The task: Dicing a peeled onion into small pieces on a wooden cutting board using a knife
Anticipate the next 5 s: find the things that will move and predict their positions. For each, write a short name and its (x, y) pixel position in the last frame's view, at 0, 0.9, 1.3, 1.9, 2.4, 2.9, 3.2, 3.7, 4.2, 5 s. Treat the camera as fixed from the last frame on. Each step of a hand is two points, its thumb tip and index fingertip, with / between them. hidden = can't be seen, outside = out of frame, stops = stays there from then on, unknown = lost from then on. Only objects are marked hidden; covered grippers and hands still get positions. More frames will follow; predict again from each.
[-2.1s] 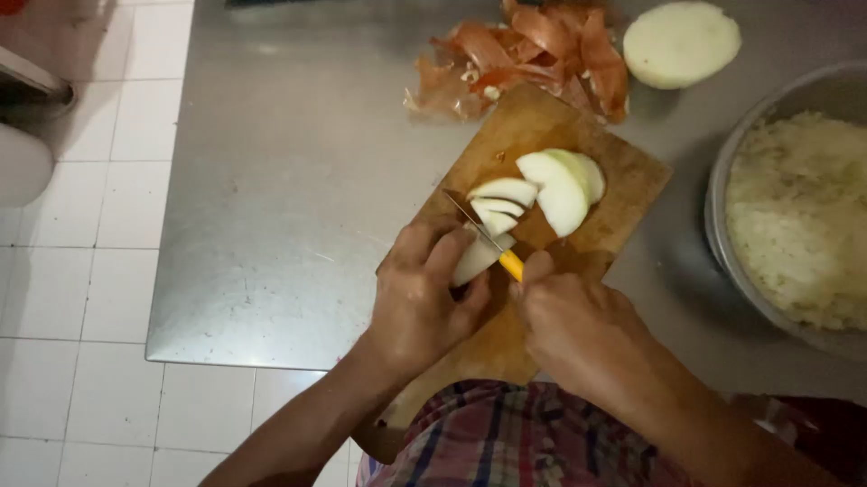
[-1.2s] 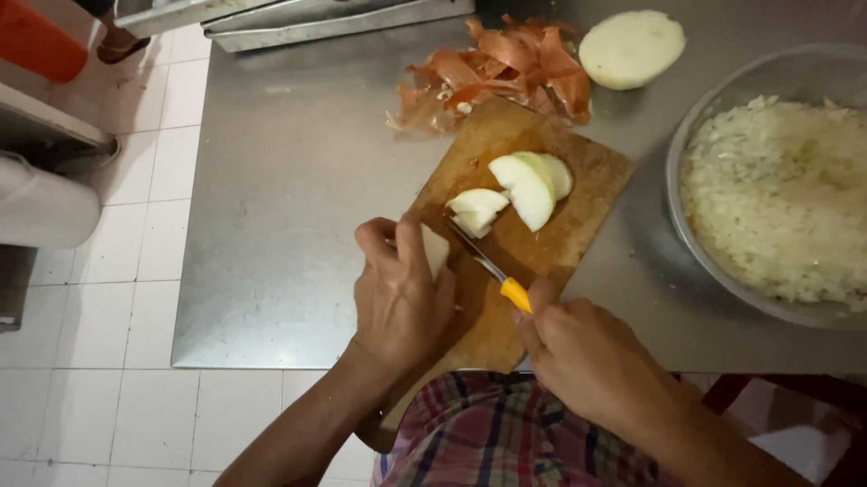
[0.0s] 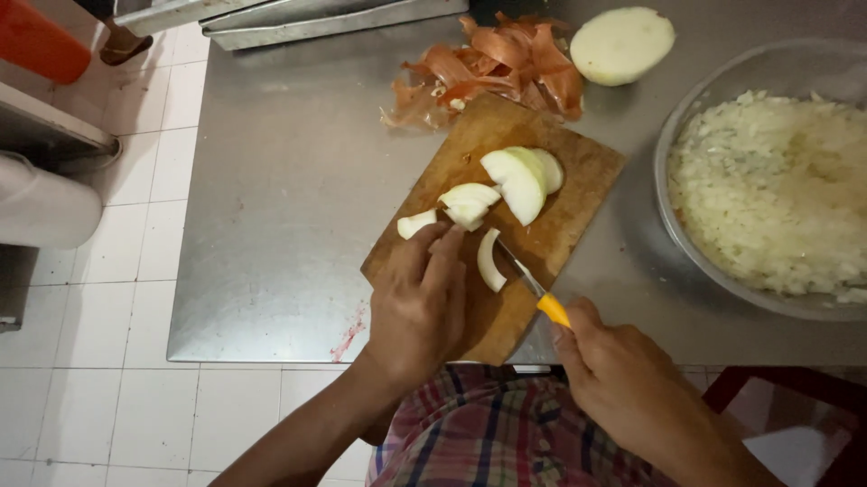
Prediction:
yellow-handled knife: (535, 288) (543, 270) (541, 229) (539, 276) (535, 272) (537, 260) (531, 253) (543, 267) (552, 256) (532, 263)
curved outer onion layer: (489, 261) (532, 254) (540, 263) (513, 266) (501, 257) (502, 252) (499, 253) (499, 257) stops
left hand: (454, 255)/(458, 225) (514, 266)/(518, 240) (547, 259)/(540, 231) (510, 269)/(512, 253) (508, 271)/(501, 264) (512, 262)/(501, 258) (516, 273)/(506, 252) (516, 271)/(502, 256) (515, 273)/(497, 262) (514, 269)/(506, 249)
right hand: (554, 336)/(570, 337) (569, 333)/(556, 263) (566, 287)/(586, 248) (575, 346)/(556, 279) (586, 365)/(563, 293) (600, 374)/(560, 277) (579, 350)/(550, 270) (574, 344)/(558, 266) (583, 323)/(564, 253) (565, 332)/(545, 260)

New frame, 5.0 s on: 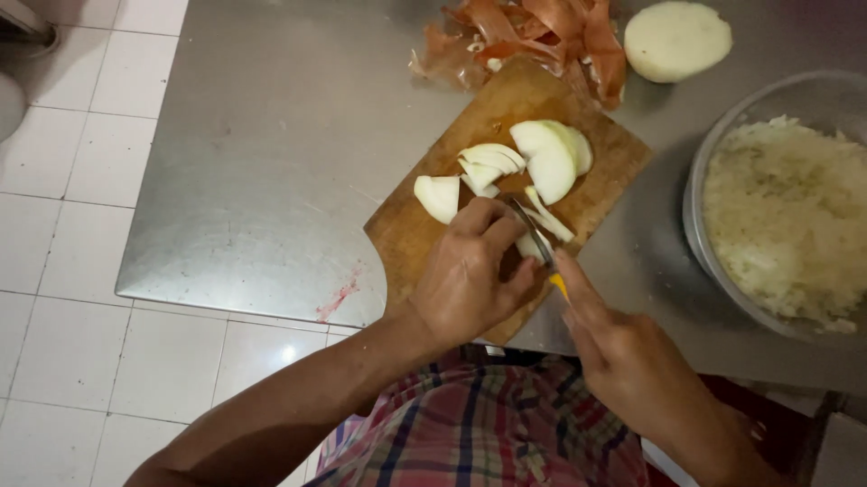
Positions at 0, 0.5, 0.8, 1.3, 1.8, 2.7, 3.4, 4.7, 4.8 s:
yellow-handled knife: (543, 253) (553, 260) (548, 258) (551, 254) (544, 261) (560, 262) (548, 291) (623, 267) (624, 267)
left hand: (532, 257)/(527, 234) (535, 254)/(517, 245) (533, 253)/(523, 233) (532, 254)/(527, 227) (528, 252)/(514, 243) (504, 255)/(509, 226) (513, 291)/(529, 254) (431, 237)/(450, 157) (443, 240)/(450, 166)
right hand: (566, 327)/(557, 252) (574, 341)/(572, 263) (574, 344)/(565, 267) (573, 319)/(567, 247) (573, 347)/(562, 271) (582, 337)/(603, 293) (570, 346)/(582, 326) (626, 331)/(637, 341) (630, 327)/(628, 327)

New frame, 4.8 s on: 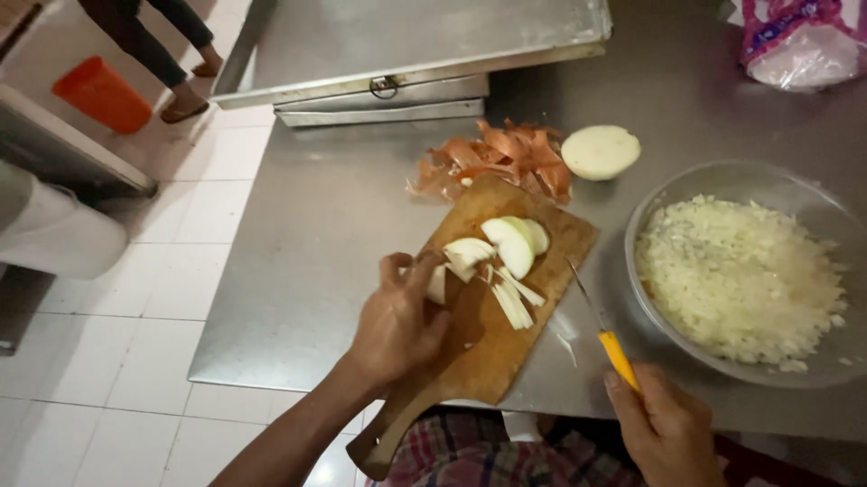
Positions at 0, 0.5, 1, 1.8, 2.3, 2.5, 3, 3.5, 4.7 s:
yellow-handled knife: (601, 327) (593, 323) (595, 322) (552, 355) (551, 304) (552, 304) (543, 326) (528, 351) (517, 354)
small onion wedge: (433, 281) (460, 249) (459, 261) (469, 305) (449, 310) (449, 310) (469, 312) (471, 318) (465, 312)
left hand: (440, 314)/(440, 256) (473, 270)/(459, 220) (464, 276)/(452, 244) (470, 322)/(468, 281) (337, 283)/(315, 259) (393, 299)/(387, 273) (464, 319)/(475, 296) (466, 332)/(481, 297) (457, 302)/(461, 269)
right hand: (616, 381)/(617, 383) (612, 378)/(619, 395) (613, 376)/(626, 405) (567, 406)/(569, 366) (594, 356)/(599, 315) (591, 362)/(592, 311) (570, 389)/(572, 361) (553, 411)/(548, 391) (538, 407)/(535, 401)

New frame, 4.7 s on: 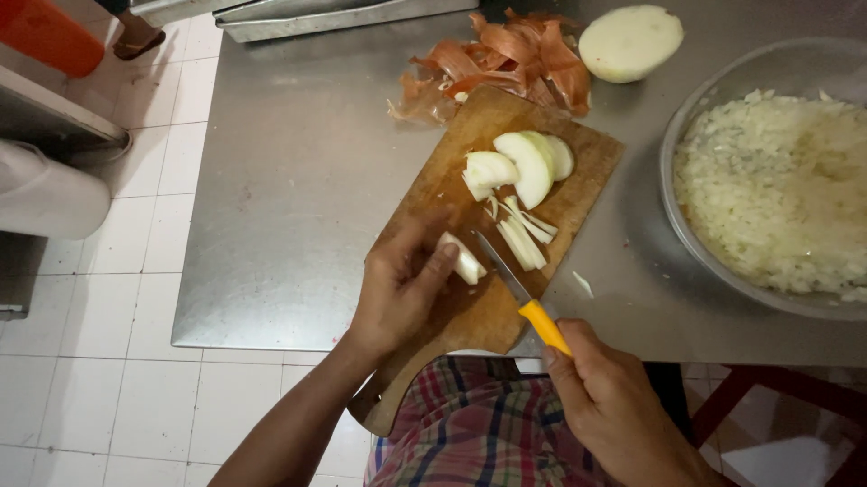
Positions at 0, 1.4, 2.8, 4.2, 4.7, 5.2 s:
yellow-handled knife: (523, 298) (540, 289) (530, 290) (517, 276) (502, 259) (500, 256)
small onion wedge: (462, 258) (494, 253) (490, 264) (478, 242) stops
left hand: (452, 246)/(454, 207) (518, 285)/(517, 248) (500, 286)/(496, 237) (478, 245)/(464, 224) stops
right hand: (548, 354)/(544, 346) (565, 341)/(547, 330) (552, 352)/(549, 307) (546, 347)/(532, 277) (545, 359)/(515, 274) (555, 357)/(517, 266)

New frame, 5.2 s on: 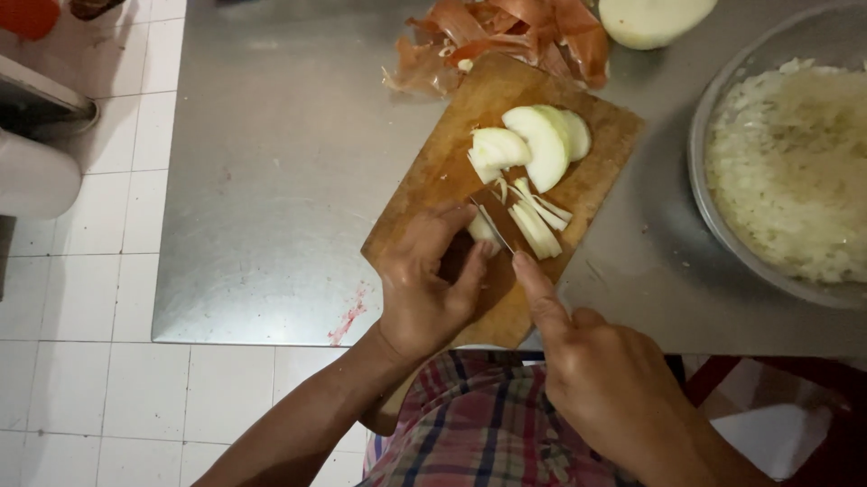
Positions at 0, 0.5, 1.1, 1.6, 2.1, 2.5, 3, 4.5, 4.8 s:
right hand: (563, 352)/(524, 256) (552, 338)/(528, 253) (550, 355)/(526, 260) (541, 347)/(516, 249) (542, 345)/(520, 252) (536, 346)/(517, 257) (546, 357)/(518, 260) (531, 341)/(525, 250) (533, 346)/(515, 255)

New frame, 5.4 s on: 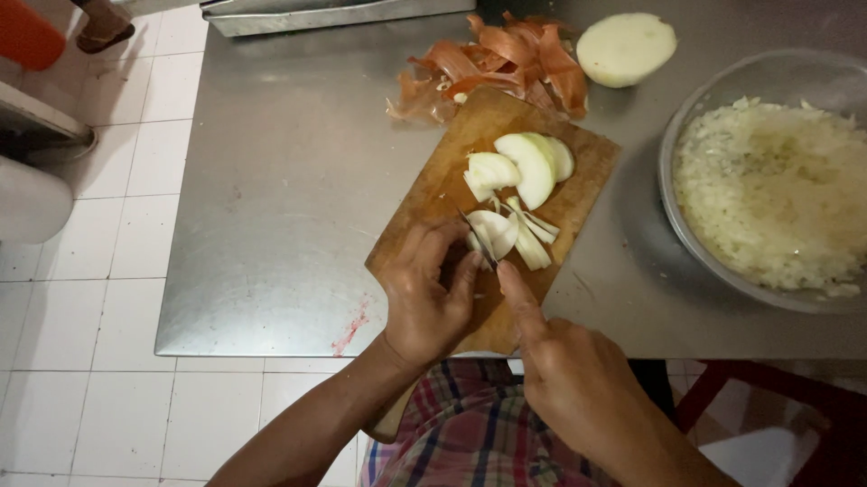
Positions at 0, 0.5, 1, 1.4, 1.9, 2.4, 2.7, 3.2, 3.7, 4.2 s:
yellow-handled knife: (488, 256) (493, 259) (546, 264) (549, 277) (529, 283) (535, 283) (536, 286) (541, 287) (536, 289) (532, 283)
small onion wedge: (490, 235) (493, 234) (498, 235) (470, 241) (455, 229) (441, 222) stops
thin onion sliver: hidden hidden hidden hidden (487, 258) (492, 258) (495, 258) (497, 262) (507, 263) hidden
left hand: (475, 248)/(470, 230) (478, 249)/(472, 229) (508, 255)/(497, 197) (490, 249)/(477, 220) (438, 236)/(449, 191) (493, 266)/(499, 238) (491, 260)/(495, 240) (483, 274)/(502, 249) (511, 265)/(512, 258) (488, 281)/(504, 280)
right hand: (530, 352)/(510, 265) (524, 355)/(506, 270) (575, 340)/(562, 266) (573, 350)/(564, 277) (556, 351)/(544, 283) (560, 351)/(547, 283) (564, 354)/(550, 287) (570, 357)/(557, 289) (578, 382)/(557, 306) (565, 345)/(544, 274)

